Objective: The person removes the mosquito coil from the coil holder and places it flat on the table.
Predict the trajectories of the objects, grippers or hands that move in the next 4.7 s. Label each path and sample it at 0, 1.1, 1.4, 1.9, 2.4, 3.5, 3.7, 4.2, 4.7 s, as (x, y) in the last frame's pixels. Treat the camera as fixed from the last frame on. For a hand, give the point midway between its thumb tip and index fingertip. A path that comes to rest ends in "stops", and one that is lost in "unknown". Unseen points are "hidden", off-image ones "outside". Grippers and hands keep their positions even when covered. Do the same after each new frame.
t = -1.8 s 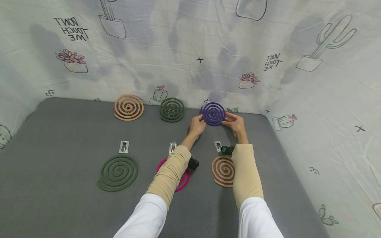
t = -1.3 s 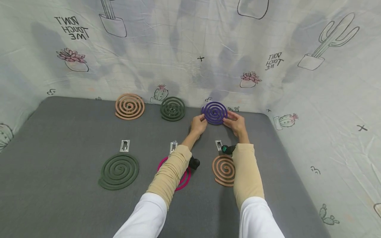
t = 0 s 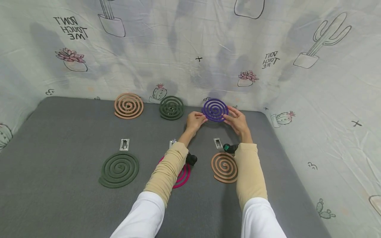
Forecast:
purple mosquito coil: (215, 110) (213, 114) (214, 116) (215, 118) (216, 120) (217, 123) (217, 124) (216, 126) (214, 127)
left hand: (204, 115) (202, 116) (201, 114) (202, 117) (203, 118) (205, 122) (206, 123) (205, 125) (203, 126)
right hand: (225, 111) (222, 117) (223, 117) (225, 119) (226, 122) (228, 126) (228, 126) (226, 127) (224, 128)

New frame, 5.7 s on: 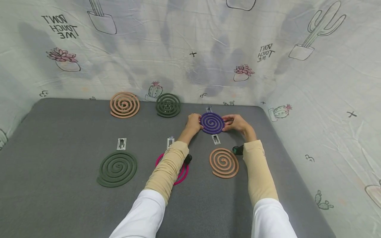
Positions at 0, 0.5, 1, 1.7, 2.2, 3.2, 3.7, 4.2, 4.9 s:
left hand: (201, 123) (201, 122) (200, 122) (198, 117) (180, 107) (153, 105) stops
right hand: (221, 124) (221, 124) (221, 125) (227, 119) (220, 115) (183, 110) (178, 110) stops

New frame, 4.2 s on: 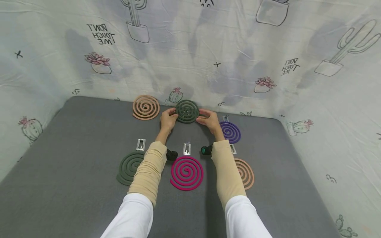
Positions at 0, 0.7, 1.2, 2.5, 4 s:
dark green mosquito coil: (187, 111) (188, 110) (188, 111) (189, 112) (188, 119)

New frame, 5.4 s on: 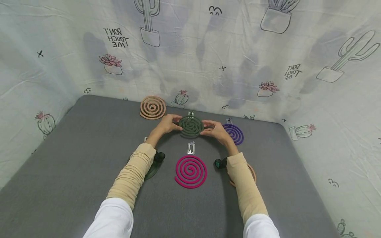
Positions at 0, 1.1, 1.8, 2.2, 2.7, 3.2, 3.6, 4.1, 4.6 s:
left hand: (180, 123) (180, 125) (180, 126) (179, 126) (179, 127) (178, 126) (174, 119) (154, 113) (131, 106)
right hand: (200, 128) (199, 130) (199, 130) (198, 131) (198, 131) (200, 130) (201, 126) (194, 120) (176, 114)

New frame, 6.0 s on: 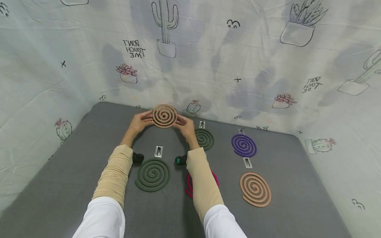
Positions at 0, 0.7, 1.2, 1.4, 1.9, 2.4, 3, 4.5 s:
tan mosquito coil: (165, 116) (165, 115) (165, 116) (165, 116) (166, 118) (165, 122) (164, 126) (163, 133)
left hand: (150, 116) (151, 116) (152, 117) (151, 116) (152, 118) (151, 120) (151, 124) (149, 131)
right hand: (172, 120) (171, 118) (172, 119) (172, 119) (173, 122) (173, 125) (173, 129) (170, 136)

